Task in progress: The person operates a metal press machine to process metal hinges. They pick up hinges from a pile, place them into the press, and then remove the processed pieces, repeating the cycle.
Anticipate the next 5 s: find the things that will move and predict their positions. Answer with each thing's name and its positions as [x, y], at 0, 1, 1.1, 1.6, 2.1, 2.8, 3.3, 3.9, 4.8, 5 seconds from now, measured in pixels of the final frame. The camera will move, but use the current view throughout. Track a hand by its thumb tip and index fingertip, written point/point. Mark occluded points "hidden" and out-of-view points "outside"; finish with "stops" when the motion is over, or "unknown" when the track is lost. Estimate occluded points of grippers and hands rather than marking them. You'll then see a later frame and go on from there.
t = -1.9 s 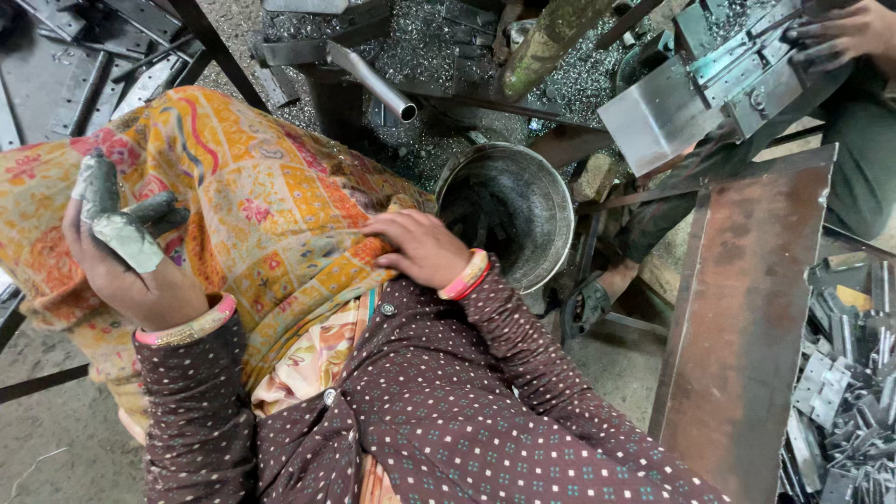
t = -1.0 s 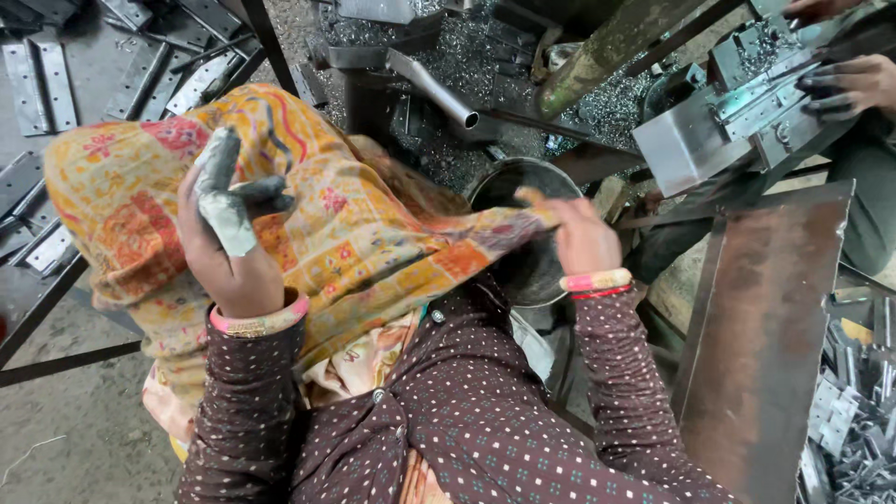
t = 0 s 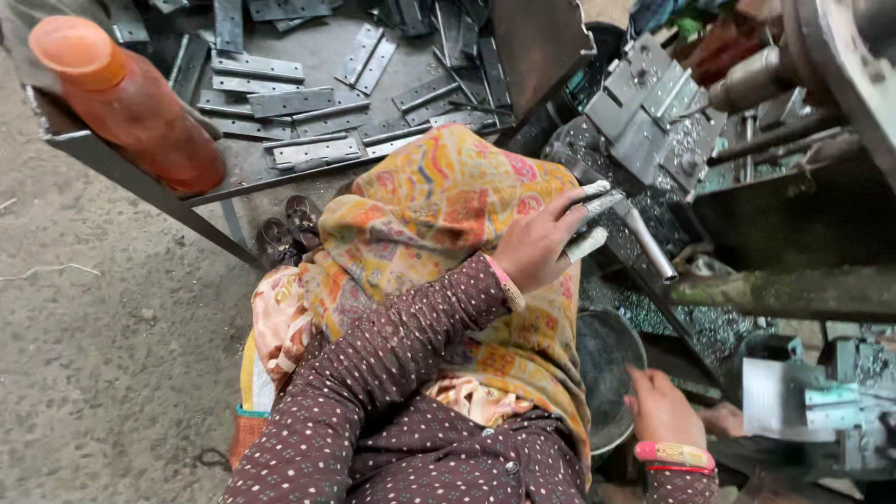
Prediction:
metal press lever: [644, 241] [644, 241] [644, 241] [644, 241] [644, 241] [607, 229] [571, 261] [562, 268] [573, 260] [574, 261]
steel hinge: [291, 102] [296, 94] [299, 96] [539, 62] [683, 158] [669, 132] [678, 129] [678, 125] [693, 102] [691, 102]
left hand: [591, 242]/[593, 208] [266, 108]/[267, 96] [272, 107]/[268, 89] [496, 68]/[495, 26] [619, 180]/[621, 164] [617, 177]/[612, 172] [616, 171]/[612, 169] [616, 175]/[610, 169] [634, 144]/[625, 145] [632, 145]/[623, 146]
right hand: [629, 395]/[633, 365] [451, 261]/[436, 268] [448, 261]/[433, 268] [441, 288]/[435, 292] [530, 330]/[533, 320] [589, 248]/[617, 245] [553, 285]/[574, 289] [545, 292]/[563, 295] [555, 292]/[581, 292] [554, 290]/[583, 290]

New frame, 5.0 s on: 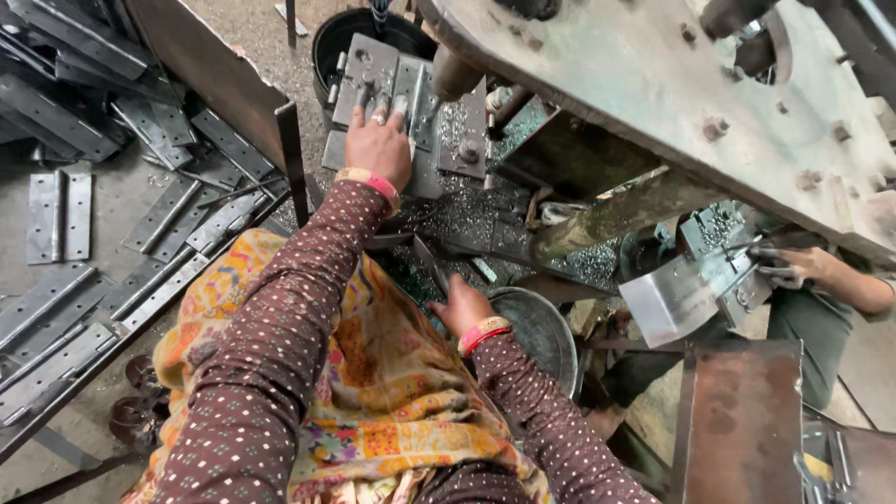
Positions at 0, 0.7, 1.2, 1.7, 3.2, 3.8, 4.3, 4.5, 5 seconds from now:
metal press lever: [430, 266] [431, 257] [430, 263] [459, 271] [426, 275] [427, 278] [424, 273] [427, 278] [427, 268]
steel hinge: [413, 95] [411, 84] [411, 79] [429, 200] [410, 153] [409, 147] [407, 129] [408, 129] [411, 116]
left hand: [403, 142]/[399, 144] [398, 128]/[395, 133] [394, 126]/[393, 128] [415, 232]/[416, 208] [402, 200]/[398, 177] [395, 188]/[391, 175] [404, 171]/[395, 163] [404, 197]/[396, 187] [410, 178]/[403, 174]
right hand: [427, 305]/[453, 288] [428, 293]/[453, 282] [426, 290]/[452, 285] [468, 248]/[495, 233] [418, 303]/[447, 276] [427, 311]/[448, 295] [425, 313]/[445, 295] [421, 313]/[442, 302] [424, 308]/[452, 296]

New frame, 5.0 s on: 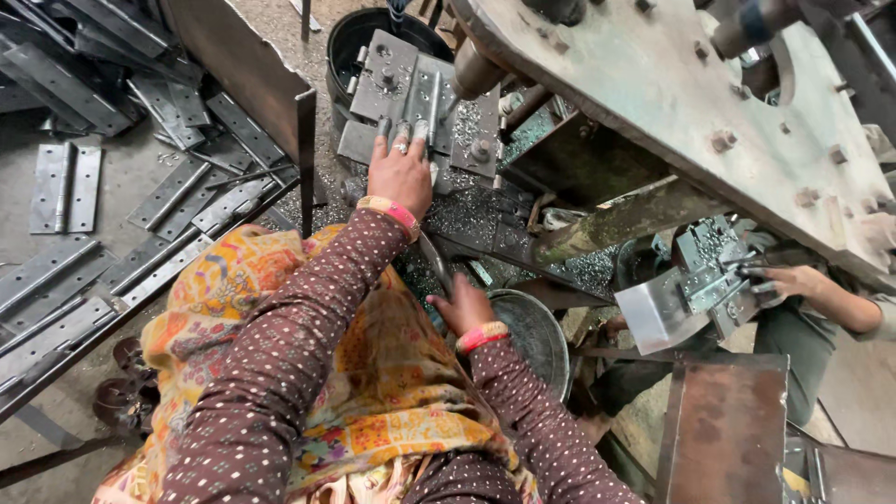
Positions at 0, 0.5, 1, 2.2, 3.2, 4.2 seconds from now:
metal press lever: [434, 260] [434, 262] [432, 264] [428, 272] [422, 236] [436, 247]
steel hinge: [433, 109] [430, 100] [434, 105] [431, 86] [429, 77] [429, 77]
steel hinge: [66, 188] [66, 188] [66, 188] [66, 188] [41, 156] [417, 157]
left hand: [427, 169]/[419, 166] [423, 171]/[417, 166] [429, 162]/[421, 150] [429, 145]/[419, 141] [68, 194]/[54, 189] [419, 199]/[399, 176]
right hand: [428, 299]/[455, 289] [430, 293]/[454, 287] [430, 299]/[456, 291] [422, 308]/[443, 302] [441, 255]/[457, 247] [431, 279]/[459, 266]

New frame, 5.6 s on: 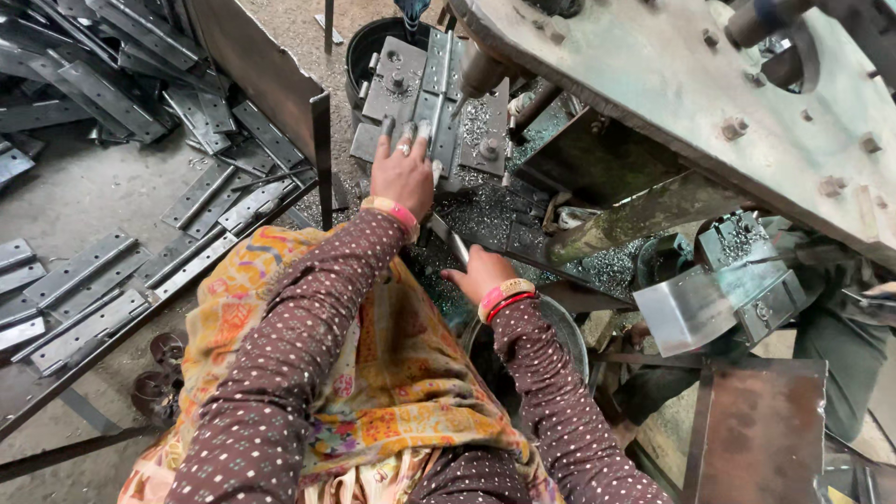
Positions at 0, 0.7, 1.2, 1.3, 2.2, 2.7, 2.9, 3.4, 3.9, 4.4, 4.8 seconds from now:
metal press lever: [451, 241] [443, 262] [443, 244] [436, 264] [445, 242] [453, 249] [451, 244] [446, 233] [439, 262] [442, 272] [440, 260]
steel hinge: [435, 130] [440, 121] [435, 102] [435, 100] [438, 103] [450, 183] [418, 140] [432, 148] [434, 136] [437, 129] [438, 105]
left hand: [429, 168]/[423, 160] [424, 168]/[421, 162] [428, 149]/[423, 147] [427, 152]/[422, 152] [424, 154]/[418, 158] [438, 190]/[440, 178] [454, 147]/[449, 143] [439, 181]/[421, 160] [419, 176]/[417, 166] [424, 175]/[420, 167] [430, 153]/[425, 148]
right hand: [447, 278]/[476, 267] [438, 297]/[462, 286] [438, 283]/[465, 273] [432, 296]/[455, 288] [451, 255]/[476, 245] [467, 238]/[504, 221] [465, 239]/[507, 221] [459, 244]/[490, 225] [434, 303]/[459, 277] [433, 302]/[455, 294] [434, 295]/[459, 283]

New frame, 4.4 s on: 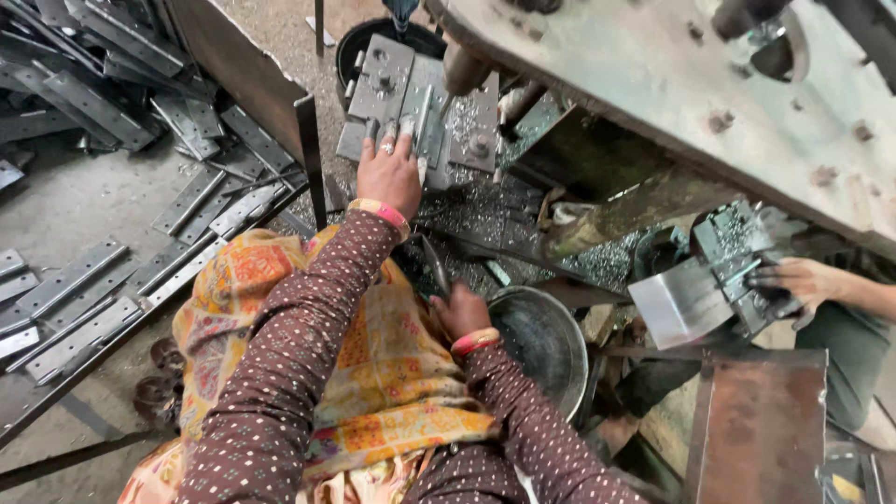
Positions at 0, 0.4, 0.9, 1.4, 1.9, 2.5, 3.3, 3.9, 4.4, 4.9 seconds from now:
metal press lever: [435, 266] [433, 254] [438, 248] [435, 252] [427, 237] [432, 238] [432, 241] [434, 250] [431, 239] [428, 247]
steel hinge: [423, 122] [423, 98] [421, 81] [412, 74] stops
steel hinge: [80, 280] [80, 280] [80, 280] [80, 280] [95, 266] [105, 219] [141, 189] [402, 140] [410, 142] [405, 134]
left hand: [411, 169]/[407, 160] [417, 146]/[412, 142] [411, 136]/[408, 134] [319, 174]/[320, 163] [56, 281]/[52, 278] [127, 226]/[62, 226] [119, 208]/[77, 186] [412, 168]/[386, 135] [408, 177]/[397, 164] [400, 181]/[394, 169]
right hand: [427, 297]/[449, 288] [428, 290]/[453, 277] [431, 284]/[460, 270] [436, 273]/[457, 266] [441, 257]/[456, 247] [441, 254]/[458, 246] [438, 258]/[455, 249] [431, 268]/[452, 255] [426, 271]/[454, 255] [426, 283]/[451, 267]

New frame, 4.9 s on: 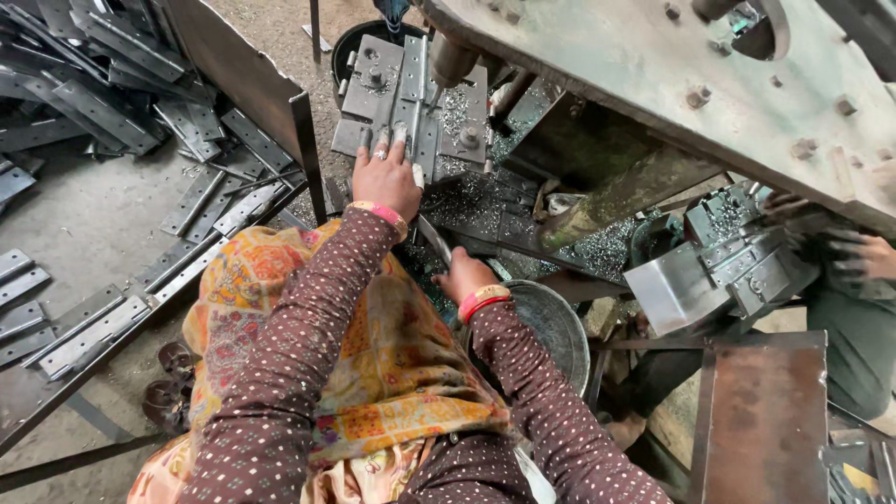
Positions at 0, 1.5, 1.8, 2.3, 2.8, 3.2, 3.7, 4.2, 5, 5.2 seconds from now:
metal press lever: [437, 244] [427, 263] [437, 236] [436, 240] [455, 239] [449, 230] [435, 243] [438, 236] [426, 262] [432, 240]
steel hinge: [414, 136] [419, 107] [421, 92] [417, 102] [409, 176] [388, 131] [408, 127] [413, 117] [417, 102] [420, 96]
left hand: [410, 178]/[404, 167] [411, 148]/[409, 148] [408, 133]/[406, 135] [408, 149]/[404, 148] [428, 176]/[428, 165] [406, 154]/[392, 133] [413, 169]/[406, 154] [412, 149]/[406, 142] [415, 151]/[412, 149] [410, 150]/[408, 152]
right hand: [436, 278]/[459, 263] [428, 291]/[448, 281] [432, 274]/[459, 261] [438, 252]/[464, 245] [462, 227]/[500, 211] [461, 225]/[495, 209] [432, 276]/[461, 249] [437, 276]/[460, 260] [428, 293]/[449, 279] [429, 276]/[455, 262]

